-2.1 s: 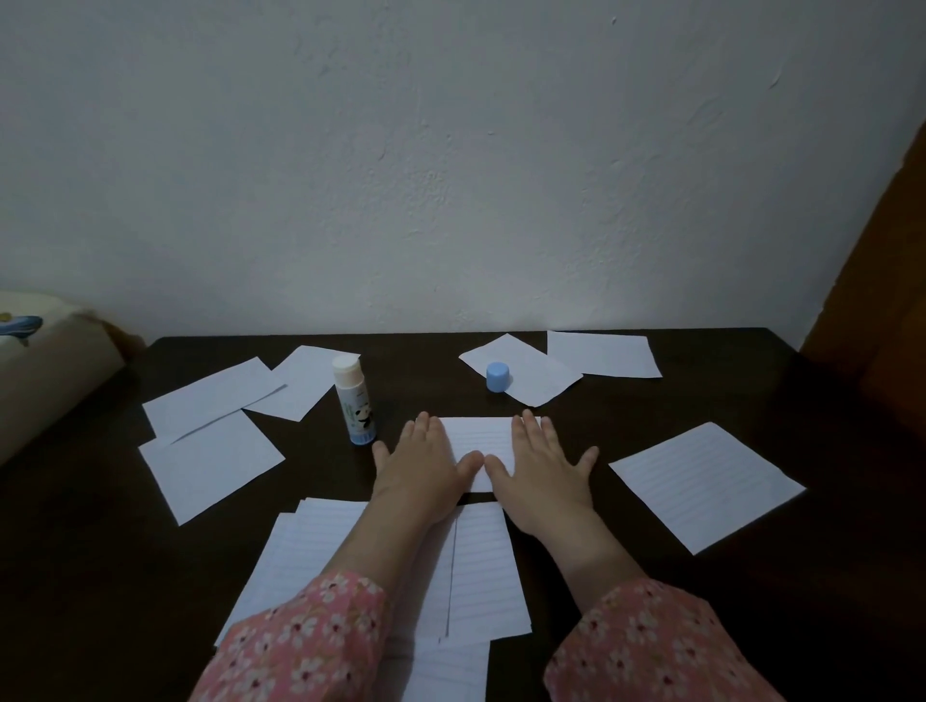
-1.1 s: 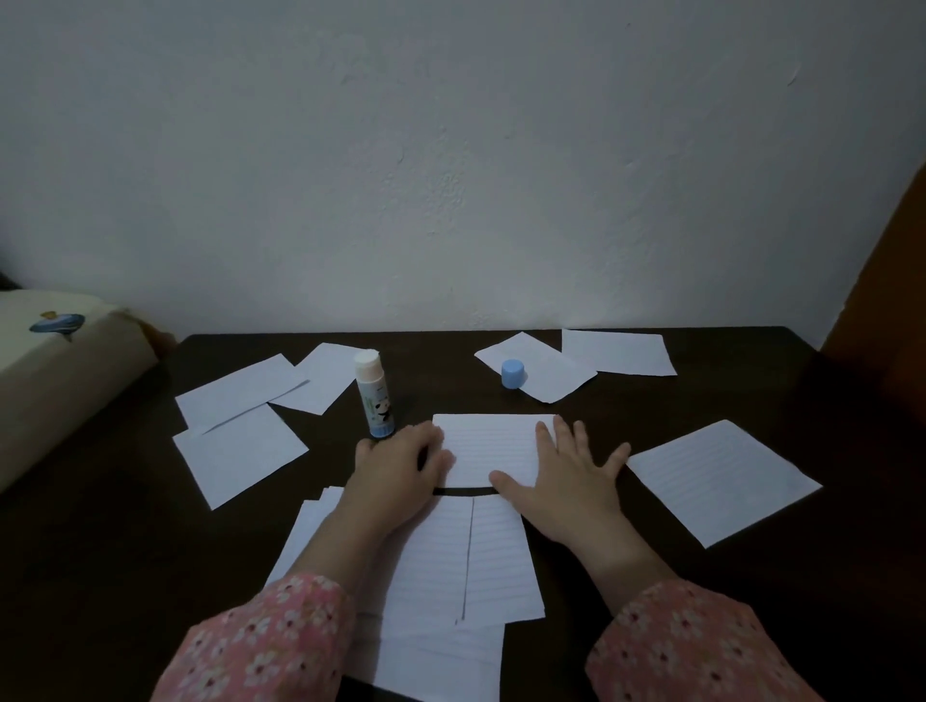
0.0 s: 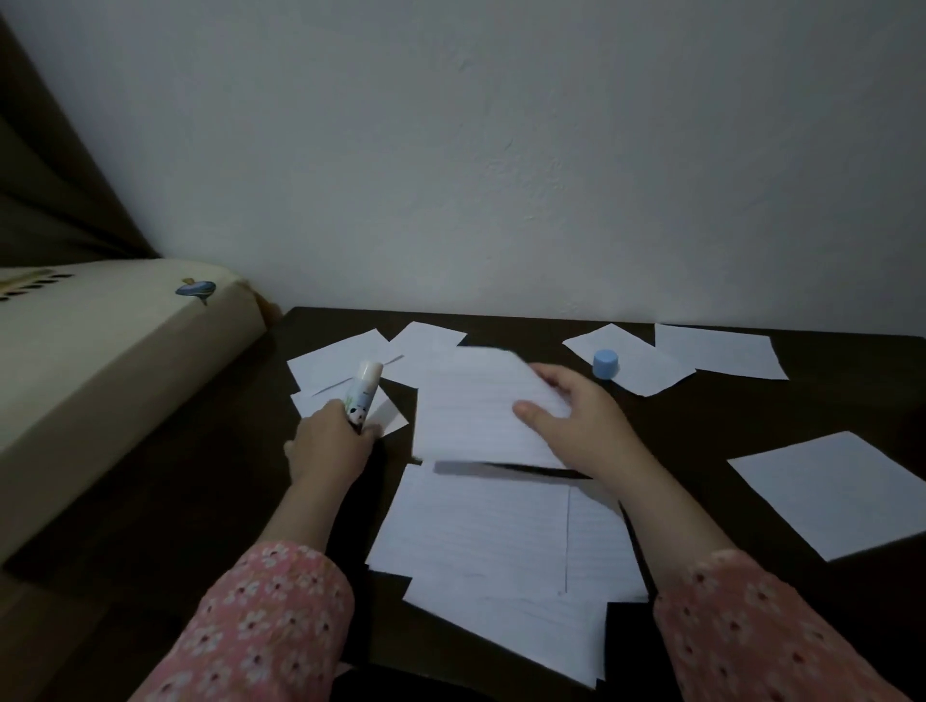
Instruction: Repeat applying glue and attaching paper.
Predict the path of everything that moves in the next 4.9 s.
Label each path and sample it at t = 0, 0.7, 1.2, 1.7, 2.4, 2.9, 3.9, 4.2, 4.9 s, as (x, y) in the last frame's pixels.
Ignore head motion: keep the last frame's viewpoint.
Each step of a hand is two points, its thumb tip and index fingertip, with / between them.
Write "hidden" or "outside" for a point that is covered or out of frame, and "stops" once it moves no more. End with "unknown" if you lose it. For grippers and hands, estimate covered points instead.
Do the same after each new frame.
blue and white glue stick: (362, 398) (331, 388) (348, 396) (426, 411) (491, 389) (531, 364) (562, 411) (551, 396) (482, 371)
white lined paper piece: (485, 410) (505, 533) stops
white paper piece: (354, 410) (354, 410) (394, 421) (480, 403) (535, 421) (560, 413) stops
left hand: (377, 424)/(349, 420) (366, 413)/(334, 402) (369, 419)/(347, 413) (461, 467)/(416, 426) (507, 406)/(485, 381) (539, 374)/(522, 353) (568, 418)/(576, 381) (557, 409)/(566, 367) (492, 374)/(475, 334)
right hand: (516, 397)/(523, 359) (456, 432)/(470, 402) (415, 436)/(432, 408) (507, 415)/(517, 393) (553, 437)/(558, 413) (559, 448)/(570, 414) stops

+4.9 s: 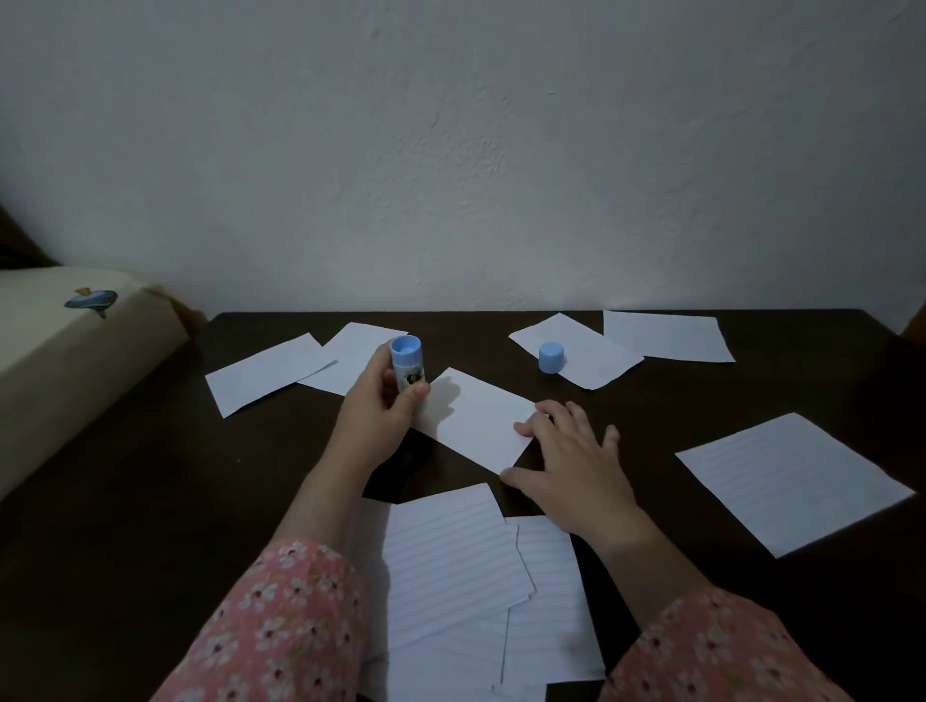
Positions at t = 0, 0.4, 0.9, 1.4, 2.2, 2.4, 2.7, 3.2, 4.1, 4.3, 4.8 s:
blue and white glue stick: (411, 376) (333, 371) (469, 361) (503, 370) (442, 352) (426, 349) (332, 340) (388, 391) (453, 388) (470, 394) (489, 404)
left hand: (424, 379)/(404, 335) (324, 357)/(299, 366) (481, 383)/(454, 331) (505, 387)/(494, 332) (450, 374)/(426, 318) (436, 372)/(408, 317) (358, 348)/(290, 321) (417, 394)/(358, 358) (474, 408)/(442, 357) (482, 415)/(459, 355) (492, 425)/(488, 362)
right hand: (501, 459)/(513, 417) (502, 458)/(511, 417) (494, 455)/(497, 425) (490, 455)/(497, 430) (493, 452)/(499, 424) (493, 452)/(499, 423) (495, 451)/(500, 424) (514, 435)/(519, 379) (520, 433)/(503, 404) (511, 437)/(496, 409) (509, 439)/(499, 419)

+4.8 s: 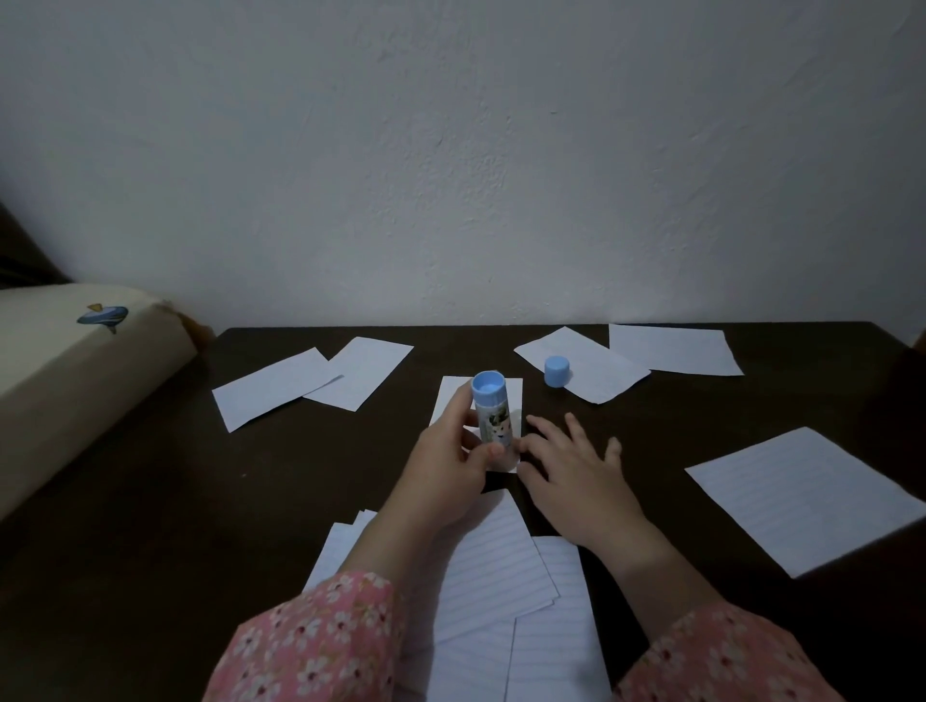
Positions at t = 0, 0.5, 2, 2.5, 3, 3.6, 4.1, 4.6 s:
blue and white glue stick: (495, 418) (489, 412) (461, 296) (507, 342) (472, 343) (408, 331) (390, 370) (395, 387)
white paper piece: (477, 421) (477, 421) (477, 421) (477, 421) (477, 421) (477, 421) (492, 424) (515, 434)
left hand: (497, 440)/(493, 376) (488, 435)/(484, 359) (476, 304)/(443, 261) (516, 357)/(502, 325) (476, 361)/(468, 319) (417, 331)/(401, 304) (401, 363)/(384, 356) (414, 383)/(358, 361)
right hand: (515, 454)/(505, 434) (516, 453)/(502, 433) (505, 412)/(516, 380) (499, 424)/(512, 385) (502, 423)/(514, 385) (501, 425)/(515, 388) (506, 429)/(536, 406) (511, 440)/(565, 446)

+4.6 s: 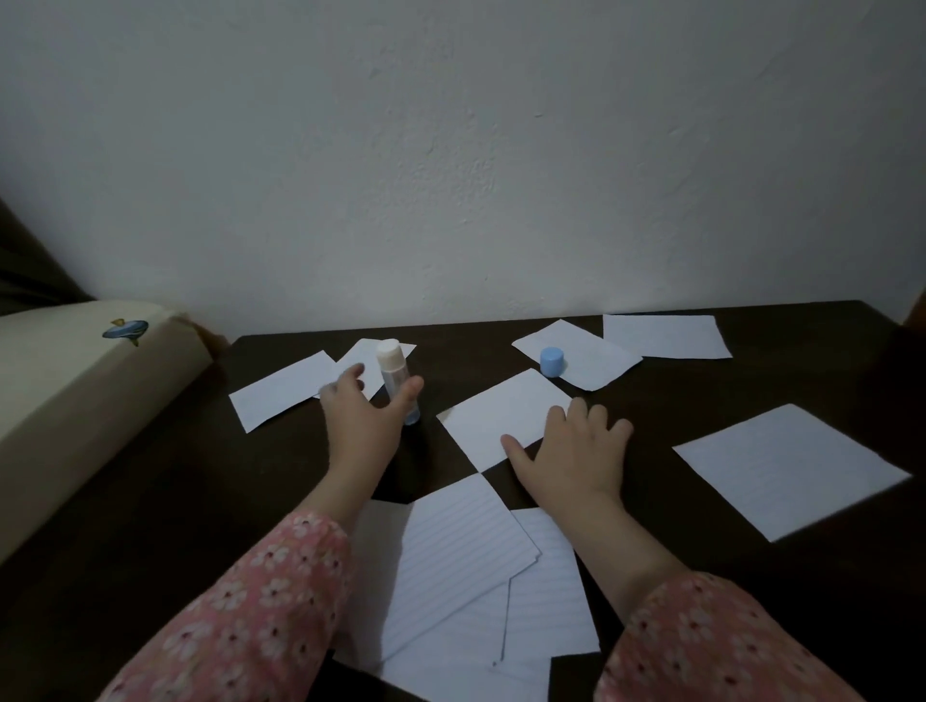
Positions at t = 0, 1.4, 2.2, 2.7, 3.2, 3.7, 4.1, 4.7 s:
white paper piece: (505, 418) (535, 448) (535, 448) (535, 448) hidden hidden hidden hidden
white lined paper piece: (789, 468) (688, 463) (667, 456) (567, 404) (514, 411) (513, 423) (517, 430) (517, 430)
left hand: (415, 378)/(363, 360) (499, 446)/(483, 413) (517, 424)/(503, 398) (534, 428)/(532, 425) (459, 400)/(455, 397) (475, 423)/(463, 404) (480, 429)/(470, 406) (516, 422)/(514, 390)
right hand: (508, 428)/(560, 432) (651, 442)/(719, 415) (669, 422)/(682, 402) (582, 391)/(644, 358) (559, 372)/(573, 353) (564, 395)/(574, 367) (568, 401)/(580, 376) (523, 423)/(515, 391)

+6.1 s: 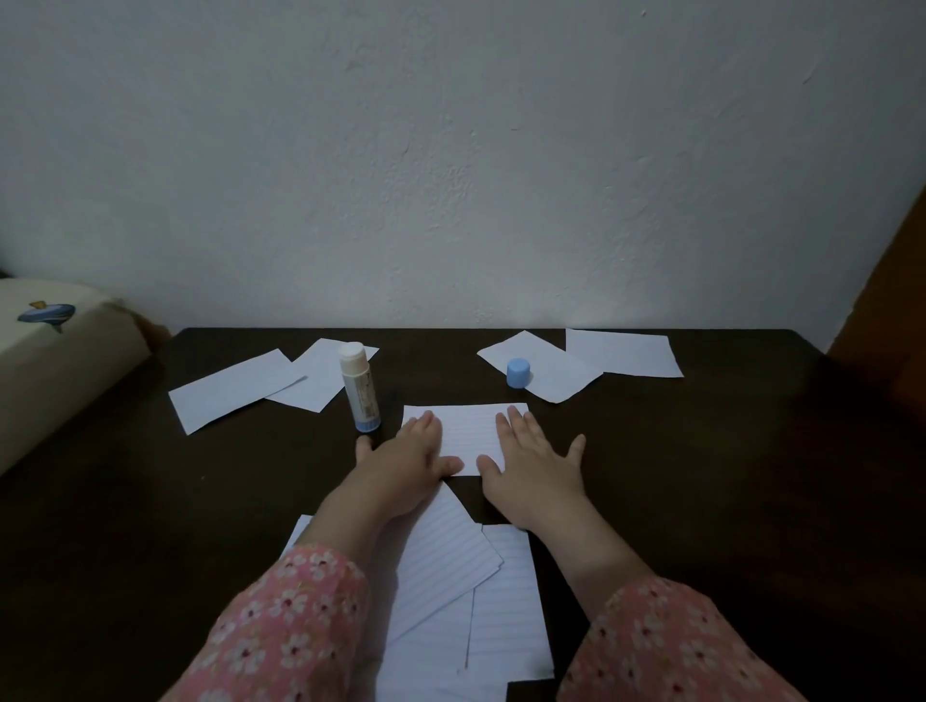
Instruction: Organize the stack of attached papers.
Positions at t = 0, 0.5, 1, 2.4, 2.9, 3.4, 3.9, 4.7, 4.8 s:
blue and white glue stick: (360, 388) (360, 388) (366, 385) (284, 457) (271, 394) (260, 367) (267, 382) (361, 389) (367, 381)
white lined paper piece: (467, 439) (467, 439) (467, 439) (424, 511) (432, 541) stops
white paper piece: (321, 375) (321, 375) (321, 375) (321, 375) (321, 375) (315, 369) (375, 394) (423, 417) (438, 419)
left hand: (457, 453)/(440, 410) (429, 432)/(424, 417) (383, 399)/(363, 384) (339, 526)/(291, 466) (300, 418)/(268, 386) (269, 387)/(252, 384) (282, 406)/(257, 393) (376, 423)/(353, 399) (387, 415)/(364, 382)
right hand: (484, 450)/(501, 405) (483, 446)/(500, 404) (476, 436)/(516, 391) (433, 514)/(436, 464) (375, 423)/(385, 396) (308, 413)/(305, 391) (355, 441)/(358, 420) (452, 449)/(455, 424) (464, 452)/(461, 431)

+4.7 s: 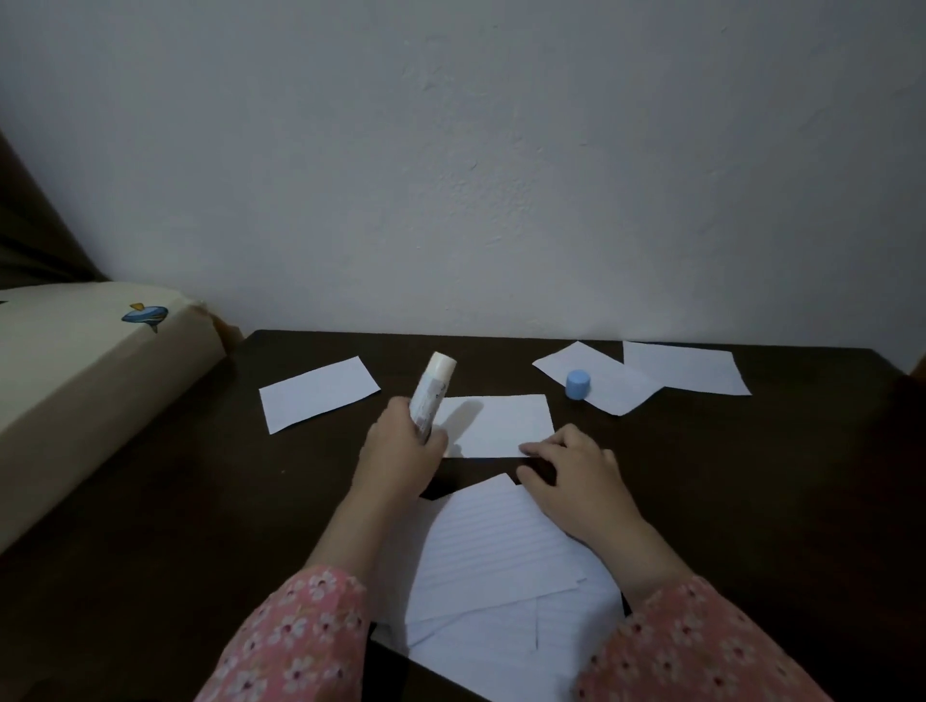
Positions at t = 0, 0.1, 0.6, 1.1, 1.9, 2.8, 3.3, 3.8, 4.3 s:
blue and white glue stick: (430, 395) (437, 388) (482, 400) (534, 423) (545, 425) (472, 403) (419, 384) (449, 371) (491, 398)
white paper piece: (493, 426) (509, 429) (520, 430) (520, 430) (520, 430) (520, 430) (520, 430) (526, 424) (522, 419)
left hand: (444, 428)/(421, 405) (457, 421)/(433, 388) (480, 376)/(476, 373) (545, 425)/(540, 381) (554, 428)/(544, 374) (480, 409)/(472, 350) (430, 384)/(397, 347) (458, 360)/(427, 350) (506, 395)/(477, 362)
right hand: (517, 458)/(517, 433) (528, 462)/(523, 440) (550, 458)/(551, 427) (551, 466)/(549, 429) (557, 460)/(549, 430) (560, 461)/(550, 430) (559, 461)/(550, 432) (559, 443)/(569, 417) (520, 448)/(524, 438)

